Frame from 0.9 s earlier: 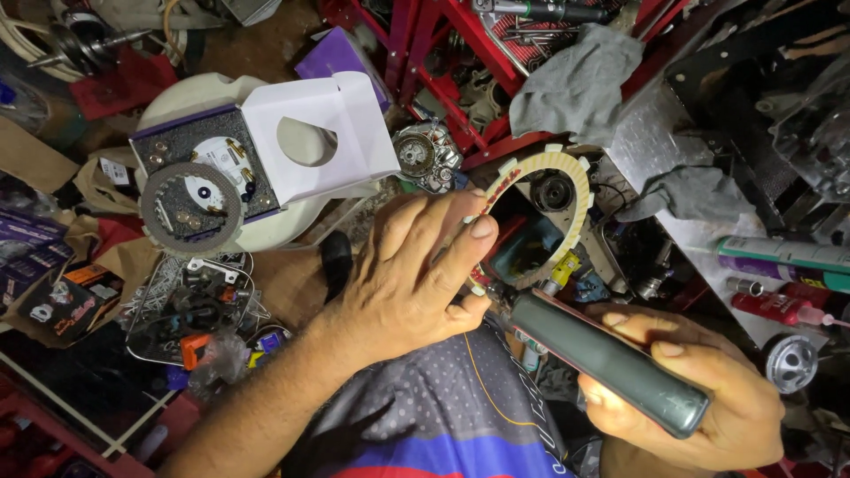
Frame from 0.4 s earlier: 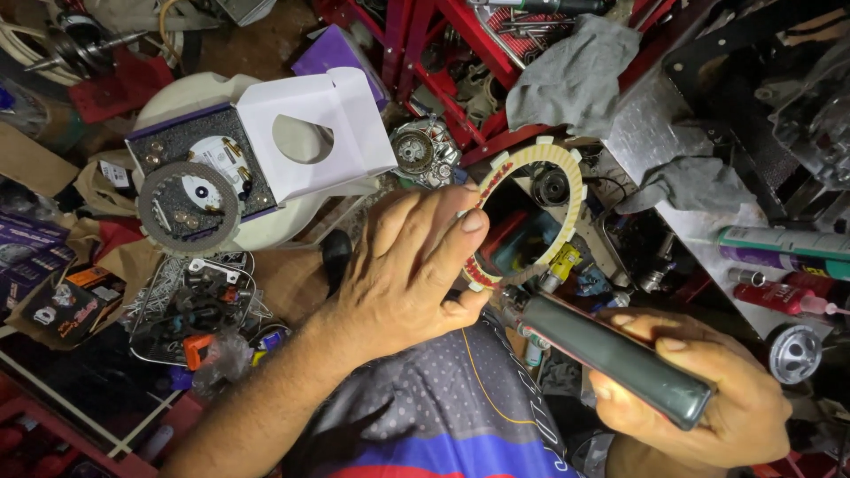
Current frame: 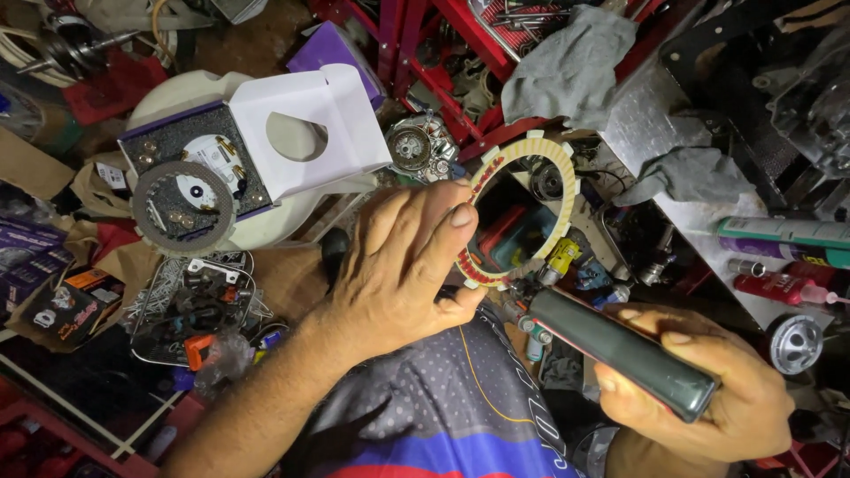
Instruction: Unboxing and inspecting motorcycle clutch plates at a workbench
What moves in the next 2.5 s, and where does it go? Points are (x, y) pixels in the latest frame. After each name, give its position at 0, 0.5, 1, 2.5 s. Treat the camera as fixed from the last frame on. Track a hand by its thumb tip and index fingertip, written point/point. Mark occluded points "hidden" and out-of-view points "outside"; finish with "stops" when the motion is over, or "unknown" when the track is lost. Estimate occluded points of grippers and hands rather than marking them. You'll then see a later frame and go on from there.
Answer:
tan clutch friction plate ring: (515, 211) (518, 214) (519, 208) (537, 216)
black oil bottle with red label: (615, 351) (607, 354) (626, 353) (659, 345)
left hand: (479, 264)/(462, 216) (482, 264)/(467, 218) (481, 259)/(465, 213) (503, 274)/(477, 221)
right hand: (595, 388)/(671, 338) (591, 396)/(662, 346) (596, 380)/(676, 338) (642, 348)/(716, 339)

